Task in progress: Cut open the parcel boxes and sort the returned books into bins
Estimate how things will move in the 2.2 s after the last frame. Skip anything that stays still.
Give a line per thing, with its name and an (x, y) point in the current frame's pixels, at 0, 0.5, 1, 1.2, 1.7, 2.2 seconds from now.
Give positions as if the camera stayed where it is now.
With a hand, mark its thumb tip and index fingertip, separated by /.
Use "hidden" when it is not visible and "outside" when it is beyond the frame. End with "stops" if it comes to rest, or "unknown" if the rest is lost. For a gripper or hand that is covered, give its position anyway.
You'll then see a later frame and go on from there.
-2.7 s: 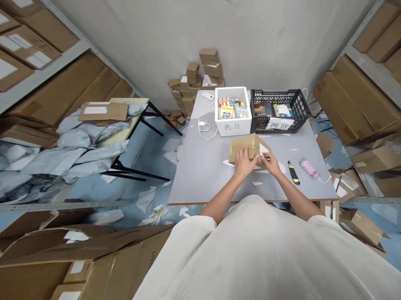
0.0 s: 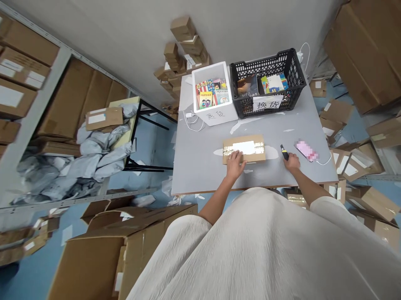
black and yellow utility knife: (285, 153) (287, 141) (241, 148) stops
left hand: (245, 160)/(243, 152) (238, 162)/(242, 155) (233, 165)/(235, 155) stops
right hand: (284, 160)/(288, 156) (281, 138)/(283, 142) (241, 151)/(241, 149) stops

